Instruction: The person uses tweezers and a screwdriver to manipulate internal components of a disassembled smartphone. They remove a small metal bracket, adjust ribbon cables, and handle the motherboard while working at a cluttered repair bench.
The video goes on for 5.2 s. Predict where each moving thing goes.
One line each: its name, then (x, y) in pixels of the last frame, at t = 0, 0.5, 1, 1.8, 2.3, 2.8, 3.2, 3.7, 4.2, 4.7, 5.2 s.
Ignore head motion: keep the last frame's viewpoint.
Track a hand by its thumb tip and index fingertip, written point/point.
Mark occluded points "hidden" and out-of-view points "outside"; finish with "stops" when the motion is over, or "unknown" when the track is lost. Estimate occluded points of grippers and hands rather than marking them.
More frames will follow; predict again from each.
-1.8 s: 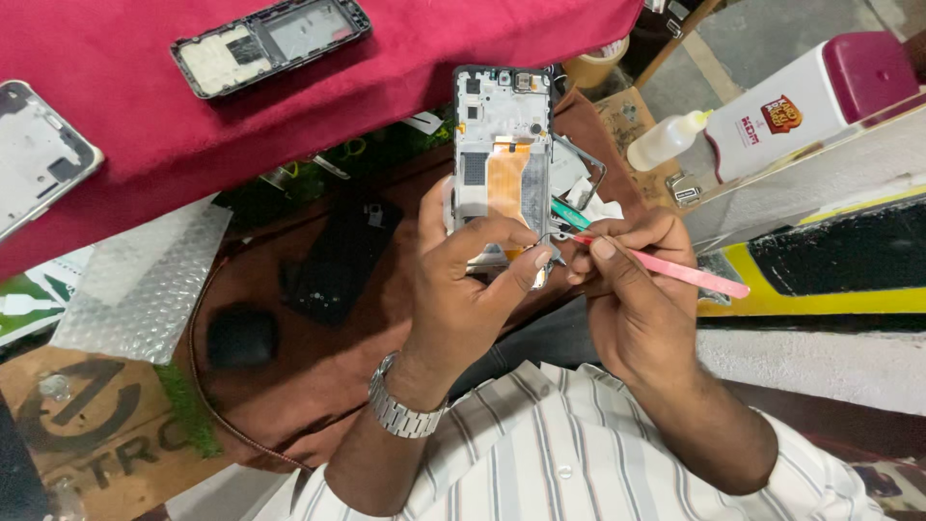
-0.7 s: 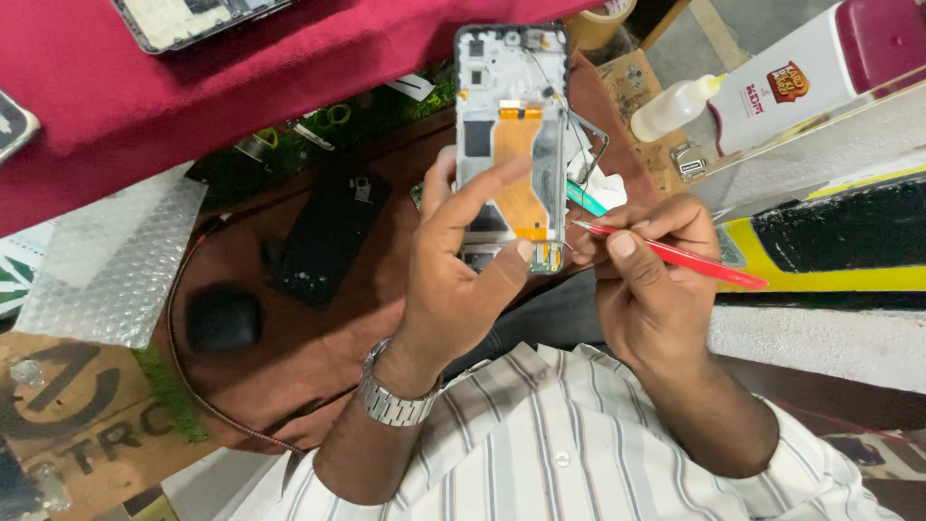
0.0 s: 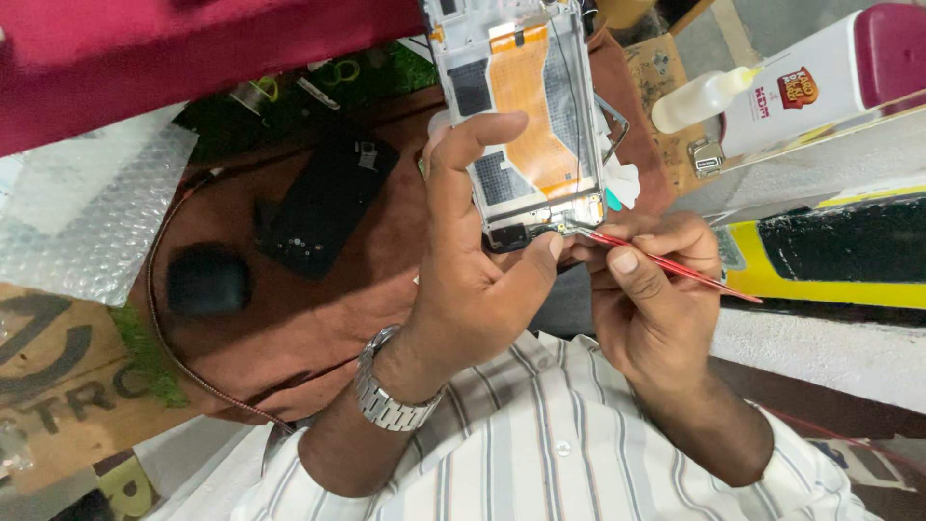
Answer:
disassembled smartphone with orange ribbon cable: (518, 90) (518, 86) (520, 90) (515, 97) (507, 95) (514, 94) (509, 93) (513, 93) (536, 118) (599, 136) (581, 123)
red tweezers: (666, 263) (673, 263) (674, 266) (665, 285) (675, 286) (692, 287) (689, 297) (691, 298) (692, 329) (688, 343) (715, 334)
left hand: (541, 243)/(509, 136) (548, 239)/(506, 134) (549, 242)/(504, 136) (538, 247)/(386, 86) (537, 247)/(405, 84) (555, 243)/(426, 68) (568, 236)/(421, 74) (562, 243)/(427, 77) (569, 256)/(429, 100) (582, 268)/(473, 120) (578, 269)/(487, 110)
right hand: (626, 259)/(644, 253) (639, 254)/(650, 249) (637, 254)/(651, 252) (621, 276)/(642, 268) (627, 279)/(652, 271) (641, 274)/(667, 266) (635, 276)/(666, 268) (637, 275)/(670, 270) (628, 257)/(633, 228) (597, 261)/(608, 239) (602, 258)/(613, 247)

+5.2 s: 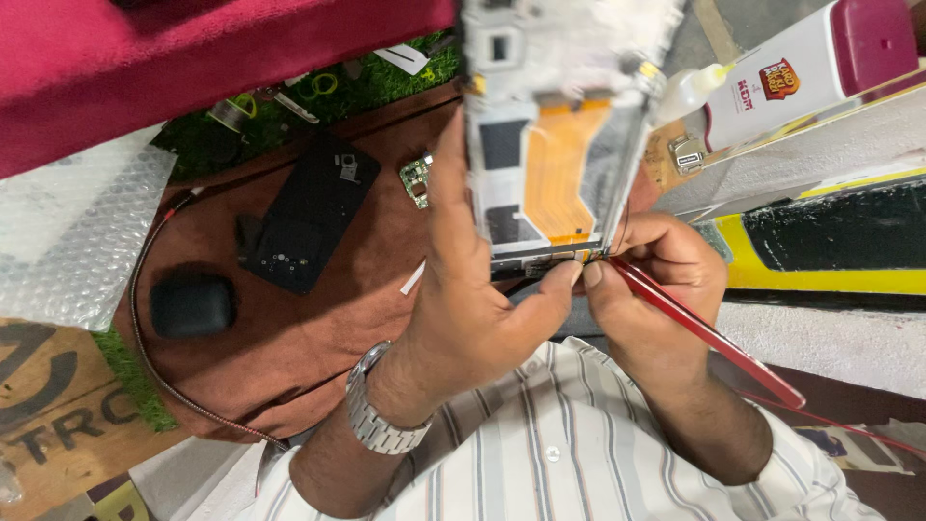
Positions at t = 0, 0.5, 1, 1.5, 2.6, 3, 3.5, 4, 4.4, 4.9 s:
disassembled smartphone with orange ribbon cable: (557, 127) (517, 112) (562, 125) (548, 117) (536, 117) (552, 118) (567, 122) (490, 104) (502, 104) (507, 106)
red tweezers: (702, 330) (696, 323) (717, 282) (695, 295) (664, 305) (673, 291) (677, 288) (720, 303) (684, 294) (676, 288)
left hand: (562, 272)/(461, 119) (552, 262)/(447, 116) (566, 270)/(477, 124) (563, 259)/(472, 118) (557, 253)/(457, 124) (550, 248)/(470, 128) (557, 251)/(478, 127) (553, 241)/(431, 101) (555, 242)/(435, 109) (549, 242)/(439, 115)
right hand: (588, 259)/(598, 247) (598, 265)/(597, 231) (626, 242)/(604, 229) (602, 248)/(608, 233) (572, 259)/(572, 224) (584, 253)/(584, 229) (582, 252)/(586, 231) (657, 265)/(693, 252) (616, 275)/(654, 267) (609, 271)/(645, 264)

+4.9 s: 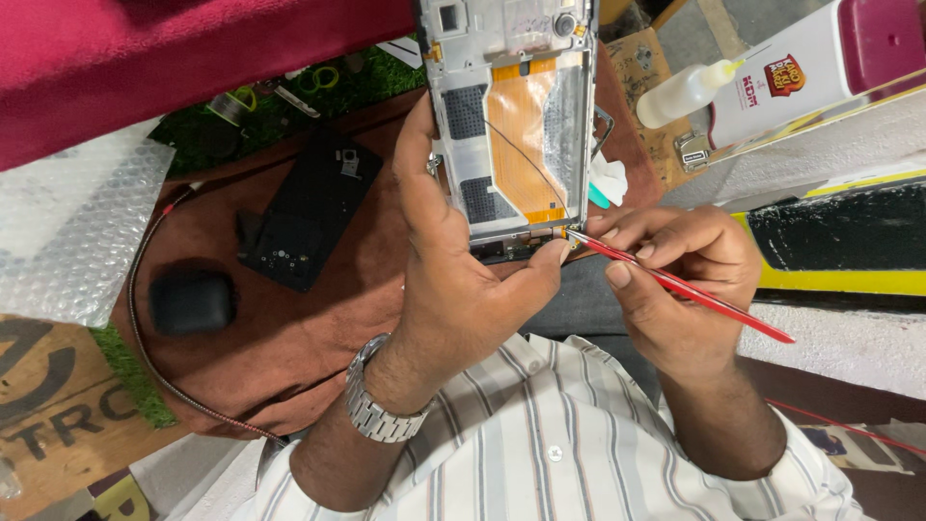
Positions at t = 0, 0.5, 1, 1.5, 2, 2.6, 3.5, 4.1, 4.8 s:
disassembled smartphone with orange ribbon cable: (512, 101) (508, 101) (552, 124) (575, 122) (578, 125) (571, 117) (598, 127) (534, 113) (512, 110)
red tweezers: (681, 288) (677, 287) (697, 315) (687, 322) (679, 326) (681, 321) (622, 303) (732, 301) (679, 291)
left hand: (553, 240)/(442, 110) (552, 245)/(437, 104) (565, 257)/(465, 124) (569, 257)/(480, 125) (566, 261)/(483, 130) (565, 253)/(482, 123) (553, 245)/(511, 139) (554, 247)/(468, 110) (546, 227)/(451, 109)
right hand: (613, 270)/(650, 263) (611, 269)/(648, 259) (593, 254)/(599, 228) (590, 250)/(607, 230) (594, 250)/(608, 233) (591, 246)/(604, 228) (569, 218)/(606, 186) (652, 212)/(654, 211) (585, 236)/(583, 219)

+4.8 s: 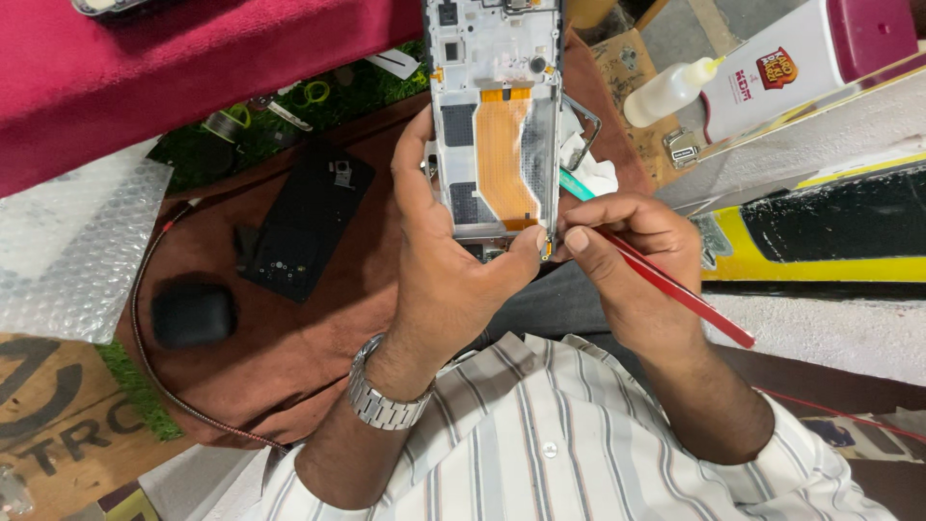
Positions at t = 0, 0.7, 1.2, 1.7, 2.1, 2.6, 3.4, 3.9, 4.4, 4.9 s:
disassembled smartphone with orange ribbon cable: (498, 116) (501, 115) (508, 117) (522, 116) (522, 119) (500, 121) (512, 122) (519, 126) (509, 140) (520, 136)
red tweezers: (671, 287) (651, 280) (642, 281) (649, 287) (648, 305) (666, 281) (671, 261) (663, 226) (669, 245) (679, 254)
left hand: (537, 229)/(438, 117) (540, 231)/(459, 137) (537, 232)/(455, 159) (533, 233)/(473, 158) (542, 234)/(483, 161) (540, 229)/(472, 155) (540, 225)/(477, 143) (537, 230)/(487, 139) (557, 252)/(485, 129) (561, 249)/(487, 127)
right hand: (576, 236)/(574, 219) (557, 244)/(559, 217) (556, 240)/(553, 224) (567, 233)/(558, 213) (579, 231)/(566, 206) (580, 235)/(569, 211) (583, 227)/(568, 210) (578, 232)/(579, 216) (582, 233)/(569, 232) (592, 236)/(583, 226)

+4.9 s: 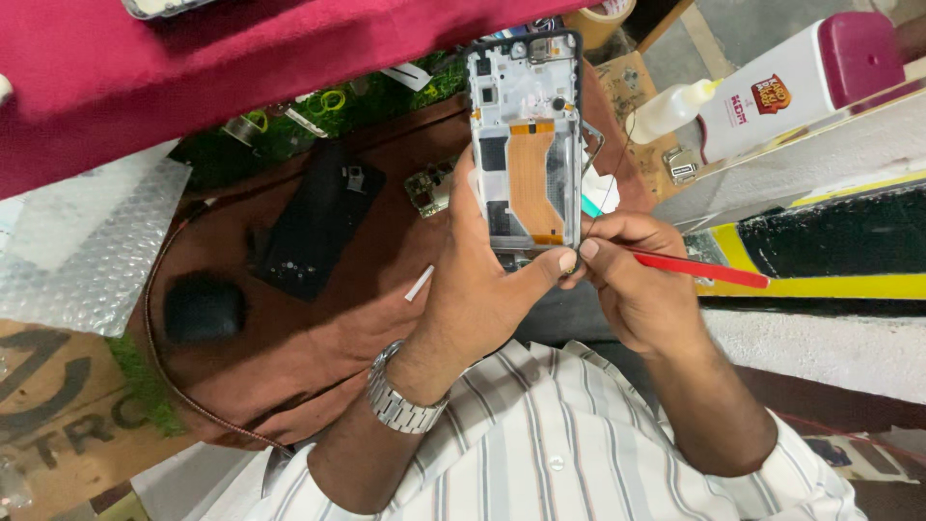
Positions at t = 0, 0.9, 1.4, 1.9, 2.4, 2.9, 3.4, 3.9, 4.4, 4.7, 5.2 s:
disassembled smartphone with orange ribbon cable: (527, 148) (533, 145) (527, 145) (553, 158) (571, 166) (578, 175) (563, 183) (568, 184) (567, 194) (567, 198) (558, 205)
red tweezers: (679, 266) (677, 283) (662, 302) (667, 276) (659, 261) (670, 250) (666, 254) (683, 253) (654, 232) (661, 230) (662, 231)
left hand: (565, 257)/(496, 138) (563, 255)/(483, 135) (567, 254)/(477, 137) (564, 269)/(501, 141) (566, 272)/(509, 146) (570, 276)/(518, 151) (550, 285)/(511, 156) (558, 288)/(522, 154) (553, 286)/(519, 156) (547, 291)/(524, 164) (537, 295)/(513, 172)
right hand: (594, 246)/(586, 237) (589, 245)/(579, 234) (582, 247)/(577, 230) (584, 256)/(588, 260) (586, 255)/(590, 257) (595, 242)/(597, 236) (585, 236)/(588, 228) (595, 232)/(599, 233) (595, 219)/(592, 223) (599, 218)/(602, 213) (595, 219)/(594, 224)

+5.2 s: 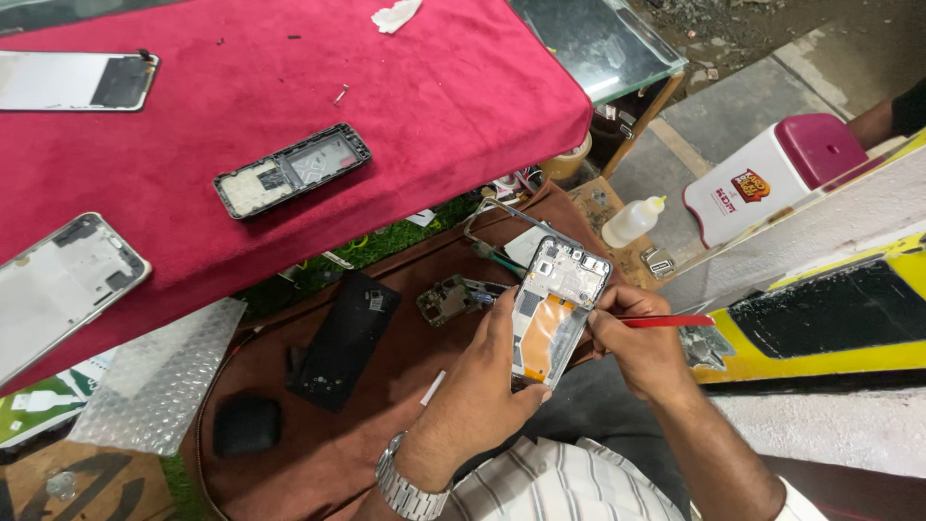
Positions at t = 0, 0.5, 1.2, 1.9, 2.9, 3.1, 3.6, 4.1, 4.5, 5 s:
disassembled smartphone with orange ribbon cable: (556, 307) (556, 311) (560, 310) (565, 307) (476, 239) (491, 246) (472, 241) (495, 249) stops
red tweezers: (658, 321) (659, 321) (703, 336) (700, 342) hidden hidden hidden hidden hidden hidden
small dark cover bracket with white label: hidden hidden hidden hidden hidden hidden (603, 302) (561, 333) (565, 331) (556, 331)
left hand: (546, 392)/(510, 282) (546, 396)/(511, 282) (559, 409)/(529, 295) (555, 398)/(519, 277) (496, 328)/(444, 243) (501, 342)/(462, 246) (501, 343)/(451, 246) (518, 356)/(480, 255) (525, 359)/(472, 256) (541, 349)/(481, 256)
right hand: (594, 315)/(594, 320) (595, 312)/(597, 322) (612, 315)/(608, 322) (611, 313)/(612, 321) (541, 325)/(539, 296) (522, 341)/(518, 312) (610, 301)/(629, 269) (581, 324)/(591, 305) (581, 321)/(590, 299) (568, 330)/(592, 297)

